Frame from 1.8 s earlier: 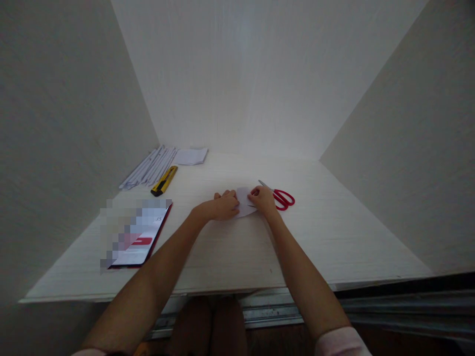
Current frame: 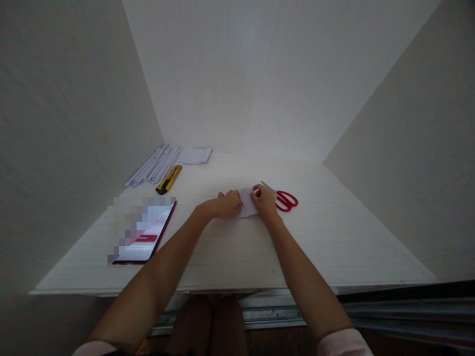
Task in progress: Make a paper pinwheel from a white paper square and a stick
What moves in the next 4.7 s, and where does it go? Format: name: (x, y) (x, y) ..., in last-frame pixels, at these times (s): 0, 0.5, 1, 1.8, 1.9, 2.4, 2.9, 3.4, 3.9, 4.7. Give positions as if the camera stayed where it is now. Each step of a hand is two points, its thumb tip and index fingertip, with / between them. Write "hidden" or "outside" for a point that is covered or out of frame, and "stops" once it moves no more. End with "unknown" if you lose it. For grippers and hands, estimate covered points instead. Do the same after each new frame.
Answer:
left hand: (242, 209)/(239, 212) (241, 210)/(239, 213) (240, 211)/(238, 214) (239, 210)/(238, 214) (239, 210)/(239, 213) (239, 206)/(240, 211) (241, 204)/(243, 206) (242, 206)/(242, 209) (242, 206)/(241, 210) (239, 200)/(241, 202)
right hand: (253, 193)/(252, 191) (253, 194)/(252, 191) (253, 192)/(254, 193) (248, 199)/(242, 198) (247, 201)/(241, 202) stops

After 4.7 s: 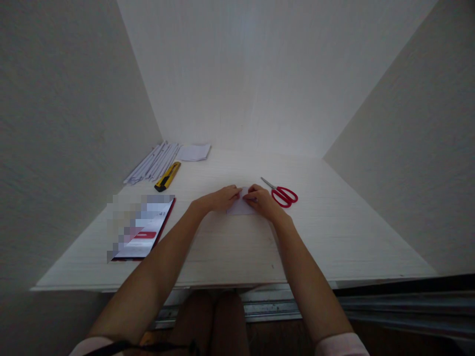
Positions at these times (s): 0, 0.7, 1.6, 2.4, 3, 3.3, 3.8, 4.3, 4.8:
left hand: (238, 196)/(241, 199) (232, 194)/(246, 192) (239, 195)/(245, 191) (241, 197)/(246, 193) (242, 197)/(247, 191) (240, 195)/(245, 189) (224, 190)/(223, 194) (229, 190)/(225, 186) (229, 194)/(229, 194)

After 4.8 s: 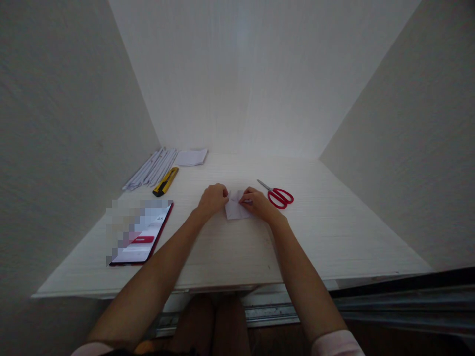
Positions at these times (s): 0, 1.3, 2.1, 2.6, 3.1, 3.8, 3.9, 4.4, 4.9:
left hand: (226, 197)/(227, 196) (232, 199)/(233, 199) (234, 202)/(236, 203) (235, 203)/(237, 204) (236, 202)/(237, 205) (232, 198)/(237, 199) (232, 198)/(236, 196) (234, 205)/(239, 196) (234, 202)/(240, 199)

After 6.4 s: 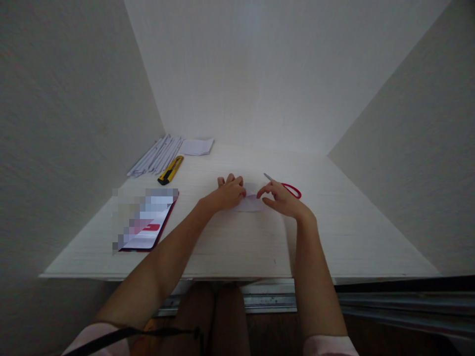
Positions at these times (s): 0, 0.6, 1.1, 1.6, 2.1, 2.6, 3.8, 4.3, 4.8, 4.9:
right hand: (265, 199)/(257, 197) (261, 207)/(257, 201) (254, 200)/(251, 200) (250, 199)/(251, 200) (248, 201)/(248, 198) (249, 201)/(251, 203) (250, 197)/(250, 201) stops

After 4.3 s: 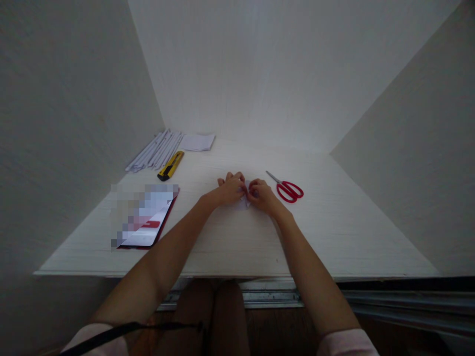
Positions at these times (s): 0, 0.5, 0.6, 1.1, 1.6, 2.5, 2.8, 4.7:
right hand: (248, 194)/(249, 198) (250, 194)/(251, 198) (250, 194)/(251, 198) (250, 195)/(252, 197) (250, 194)/(252, 197) (250, 193)/(251, 197) (249, 192)/(251, 196) (252, 185)/(263, 180)

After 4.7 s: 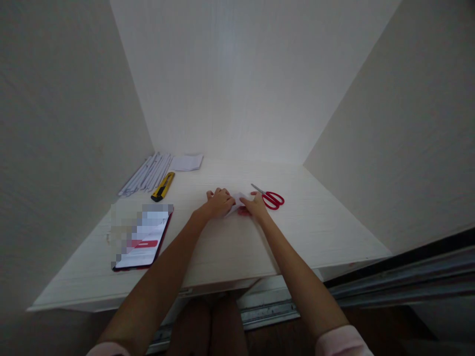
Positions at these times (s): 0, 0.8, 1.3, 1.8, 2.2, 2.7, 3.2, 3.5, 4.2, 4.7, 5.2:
white paper square being folded into a pinwheel: (237, 202) (239, 204) (238, 203) (238, 204) (237, 203) (238, 203) (240, 200) (243, 195) (243, 195) (246, 189) (245, 189)
left hand: (233, 200)/(234, 206) (237, 208)/(236, 207) (236, 205)/(235, 207) (238, 205)/(236, 205) (237, 205)/(230, 195) (238, 205)/(231, 204) unknown
right hand: (240, 197)/(250, 192) (244, 202)/(239, 200) (243, 202)/(239, 201) (242, 202)/(240, 201) (243, 203)/(241, 199) (243, 203)/(243, 196) (243, 198)/(249, 189) (244, 196)/(248, 185) (245, 200)/(248, 184) (249, 191)/(259, 178) (246, 191)/(257, 181)

